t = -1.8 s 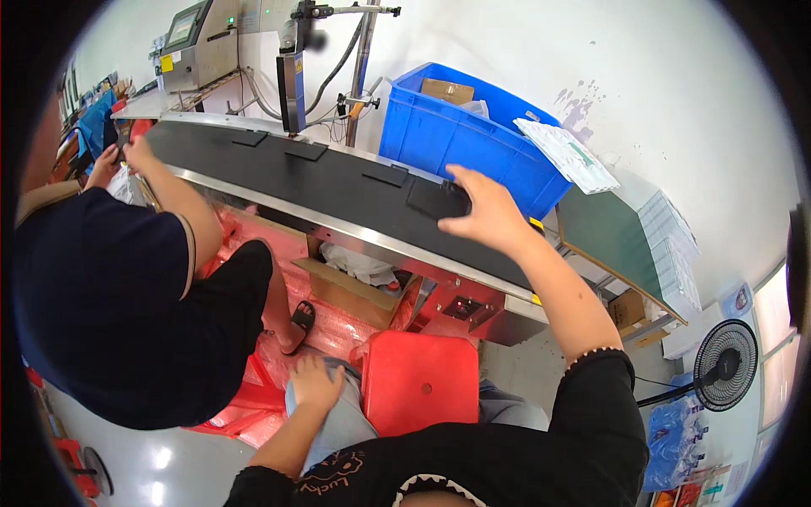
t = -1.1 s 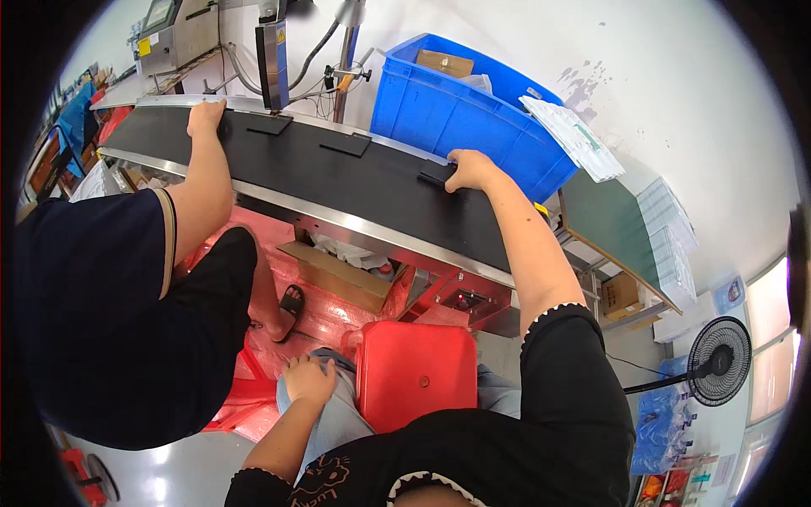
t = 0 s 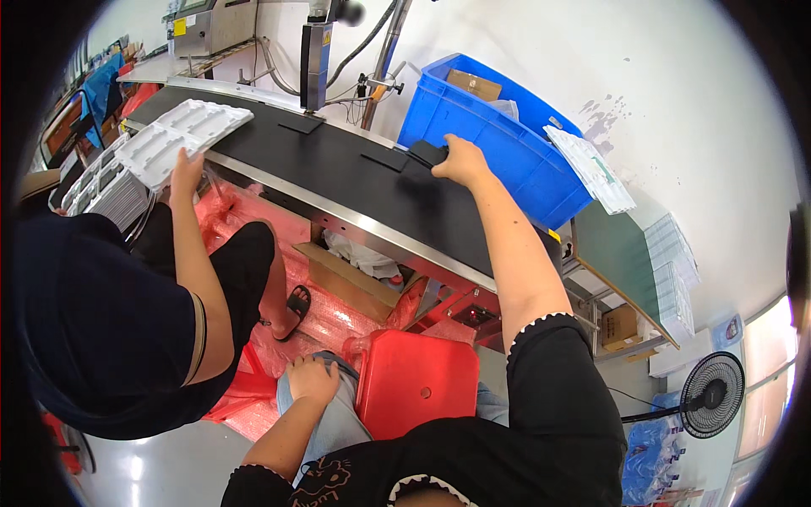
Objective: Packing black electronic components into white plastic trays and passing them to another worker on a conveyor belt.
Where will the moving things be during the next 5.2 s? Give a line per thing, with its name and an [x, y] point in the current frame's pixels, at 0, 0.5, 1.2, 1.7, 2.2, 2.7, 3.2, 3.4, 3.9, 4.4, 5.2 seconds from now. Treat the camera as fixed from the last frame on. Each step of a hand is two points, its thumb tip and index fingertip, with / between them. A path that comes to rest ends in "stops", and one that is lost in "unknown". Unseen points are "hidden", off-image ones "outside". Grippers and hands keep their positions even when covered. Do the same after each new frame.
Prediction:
stack of black components: [427, 153] [421, 172] [386, 154] [431, 176] [595, 267] [585, 240] [591, 246] stops
white plastic tray: [184, 139] [184, 139] [184, 139] [184, 139] [184, 139] [184, 139] [184, 139] [470, 259] [464, 423] [433, 414] [424, 402]
left hand: [333, 366]/[317, 364] [333, 367]/[317, 365] [332, 367]/[316, 366] [327, 366]/[312, 365] [329, 364]/[315, 361] [337, 362]/[323, 360] [279, 276]/[310, 270] [319, 260]/[326, 248] [335, 438]/[335, 433] [351, 405]/[345, 392] [356, 403]/[347, 395]
right hand: [439, 173]/[448, 142] [432, 188]/[440, 166] [397, 168]/[408, 142] [443, 196]/[452, 165] [592, 282]/[613, 262] [583, 249]/[601, 244] [570, 323]/[593, 314] [481, 401]/[491, 385] [470, 399]/[466, 384] [462, 406]/[457, 392] [457, 401]/[457, 393]

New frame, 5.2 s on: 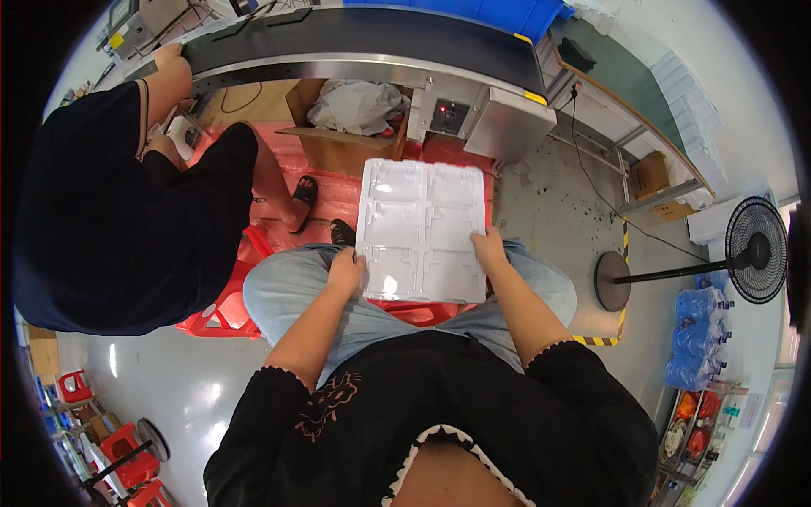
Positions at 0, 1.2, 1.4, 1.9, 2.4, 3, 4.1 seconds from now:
flat black component: [289, 18] [380, 23] [398, 15] [451, 182] [448, 181] [449, 178] [454, 177]
flat black component: [231, 29] [311, 23] [319, 18] [361, 74] [388, 189] [395, 181] [400, 176]
flat black component: hidden [236, 28] [236, 28] [236, 28] [236, 28] [236, 28] [440, 30]
flat black component: hidden hidden hidden [284, 9] [284, 9] [284, 9] [329, 14]
left hand: [362, 257]/[353, 253] [324, 19]/[285, 16] [339, 16]/[302, 15] [378, 90]/[357, 40] [383, 204]/[389, 173] [400, 213]/[398, 186] [340, 17]/[295, 10]
right hand: [470, 237]/[471, 230] [395, 25]/[403, 11] [416, 11]/[425, 9] [456, 186]/[463, 202] [453, 198]/[468, 200] [451, 223]/[453, 196] [440, 28]/[454, 24]

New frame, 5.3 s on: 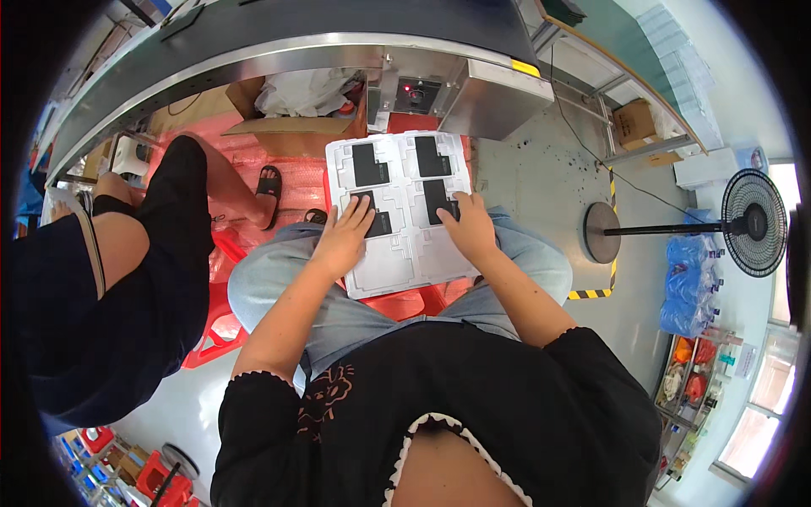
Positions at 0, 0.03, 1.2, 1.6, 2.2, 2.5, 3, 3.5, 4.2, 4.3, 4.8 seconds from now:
white plastic tray: hidden hidden hidden hidden hidden [104, 105] [104, 105] [109, 103] [311, 209] [350, 240] [414, 216]
flat black component: hidden hidden outside [432, 190] [447, 251] [451, 250] [451, 247] [448, 258] [448, 258] hidden hidden
flat black component: [181, 22] [181, 22] [181, 22] [249, 117] [381, 276] [385, 260] [396, 260] [390, 260] hidden hidden hidden
left hand: [362, 241]/[372, 212] [363, 241]/[373, 214] outside outside [376, 296]/[379, 254] [378, 285]/[379, 256] [390, 287]/[390, 257] [115, 154]/[136, 149] [255, 306]/[255, 286] [269, 318]/[273, 299] [350, 254]/[339, 251]
right hand: [441, 211]/[458, 195] [442, 208]/[457, 191] outside [455, 205]/[466, 206] [460, 267]/[478, 267] [446, 287]/[456, 286] [445, 290]/[449, 256] [444, 290]/[448, 255] [436, 204]/[414, 211] [422, 206]/[404, 209] [459, 191]/[475, 183]

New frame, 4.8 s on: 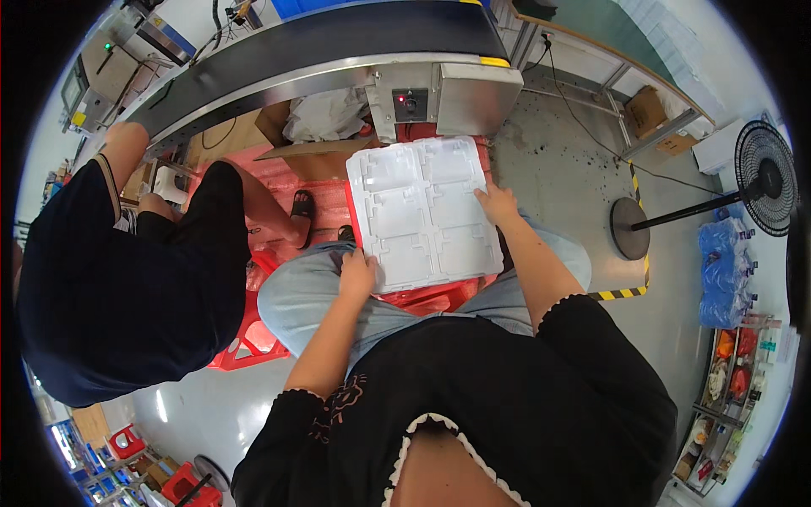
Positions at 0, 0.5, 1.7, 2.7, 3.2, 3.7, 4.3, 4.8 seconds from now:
white plastic tray: [424, 213] [410, 222] [418, 229] [414, 236] [401, 231] [397, 223] [393, 218] [393, 218]
flat black component: hidden [177, 80] [177, 80] [177, 80] [177, 80] [177, 80] [467, 89] [421, 178]
flat black component: hidden hidden [189, 75] [189, 75] [189, 75] [189, 75] [264, 113] [356, 168]
left hand: [374, 257]/[365, 257] [352, 267]/[344, 258] [362, 260]/[362, 262] [339, 221]/[366, 226] [323, 216]/[347, 219] [333, 213]/[317, 214] [396, 14]/[363, 11] [346, 178]/[337, 120]
right hand: [472, 193]/[488, 184] [459, 209]/[481, 225] [488, 241]/[503, 250] [465, 207]/[470, 218] [459, 213]/[463, 229] [452, 8]/outside [454, 70]/[483, 88] [426, 179]/[445, 185]

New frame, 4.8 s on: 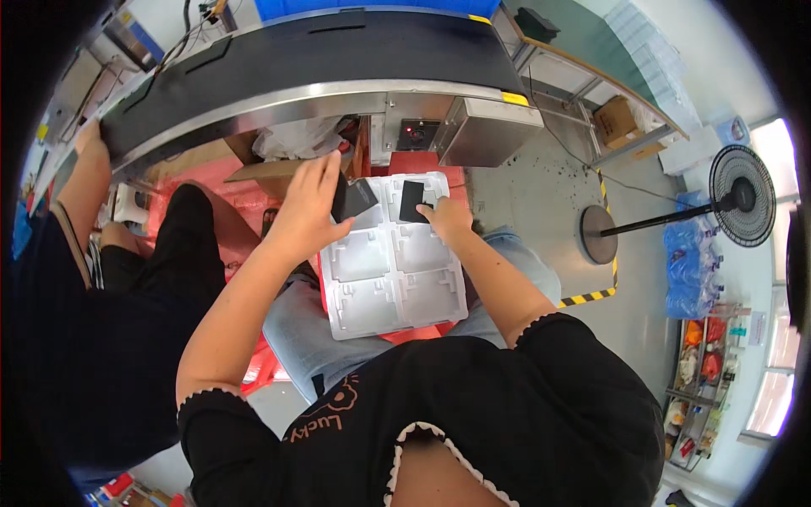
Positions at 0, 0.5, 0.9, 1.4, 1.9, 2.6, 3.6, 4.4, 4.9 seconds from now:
flat black component: [336, 22] [336, 22] [336, 22] [498, 27] [424, 238] stops
flat black component: [209, 56] [209, 56] [209, 56] [369, 16] [361, 231] [357, 257] stops
flat black component: [136, 95] [136, 95] [136, 95] [136, 95] [136, 95] hidden [493, 22] [431, 303] [432, 294]
flat black component: hidden hidden [177, 61] [177, 61] [177, 61] [177, 61] [177, 61] [368, 319] [370, 304]
left hand: [349, 215]/[343, 148] [352, 231]/[369, 194] [353, 190]/[359, 167] [382, 18]/[339, 9] [360, 250]/[357, 193] [347, 277]/[360, 248] [373, 34]/[341, 7] [366, 336]/[373, 285] [359, 325]/[380, 302]
right hand: [421, 205]/[438, 210] [417, 210]/[437, 209] [481, 97]/[472, 81] [510, 28]/[519, 21] [435, 240]/[444, 252] [426, 238]/[441, 229] [509, 35]/[508, 20] [440, 310]/[449, 320] [435, 310]/[447, 290]

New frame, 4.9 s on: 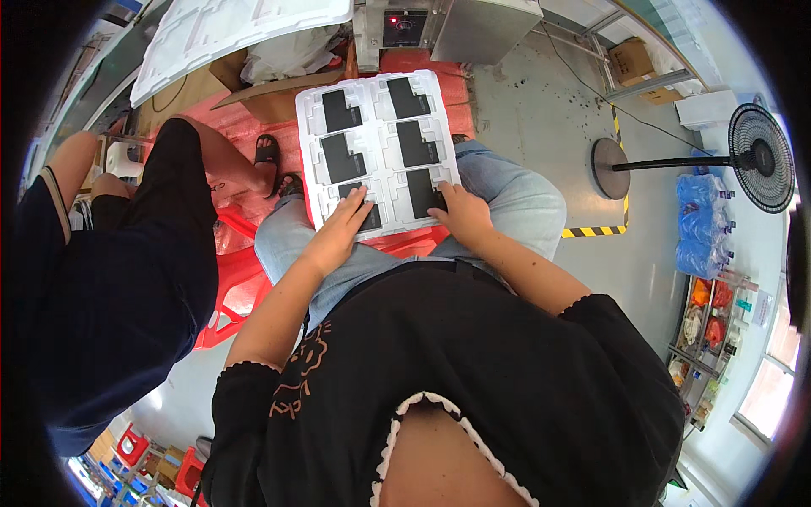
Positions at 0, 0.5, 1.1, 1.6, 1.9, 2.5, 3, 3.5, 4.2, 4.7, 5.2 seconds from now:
white plastic tray: [234, 32] [234, 32] [352, 62] [273, 147] [341, 183] [349, 178] [360, 164] [379, 150] [381, 162] stops
flat black component: [424, 193] [407, 192] hidden hidden hidden hidden hidden hidden hidden hidden hidden
flat black component: hidden hidden outside outside outside outside outside outside outside [431, 67] [401, 95]
flat black component: hidden hidden [100, 53] [100, 53] [100, 53] [100, 53] [100, 53] [100, 53] outside [354, 6] [337, 110]
left hand: [349, 230]/[370, 203] [359, 183]/[346, 158] [260, 122]/[283, 106] [192, 228]/[203, 213] [258, 217]/[264, 210] [279, 207]/[283, 209] [296, 196]/[297, 196] [319, 177]/[313, 178] outside [349, 59]/[327, 1] [332, 132]/[339, 109]
right hand: [430, 213]/[442, 193] [417, 86]/[420, 46] [347, 195]/[329, 145] [418, 185]/[423, 155] [422, 145]/[411, 147] [423, 129]/[419, 113] [427, 128]/[435, 116] [441, 154]/[453, 155] outside [441, 86]/[456, 106] [417, 136]/[431, 124]

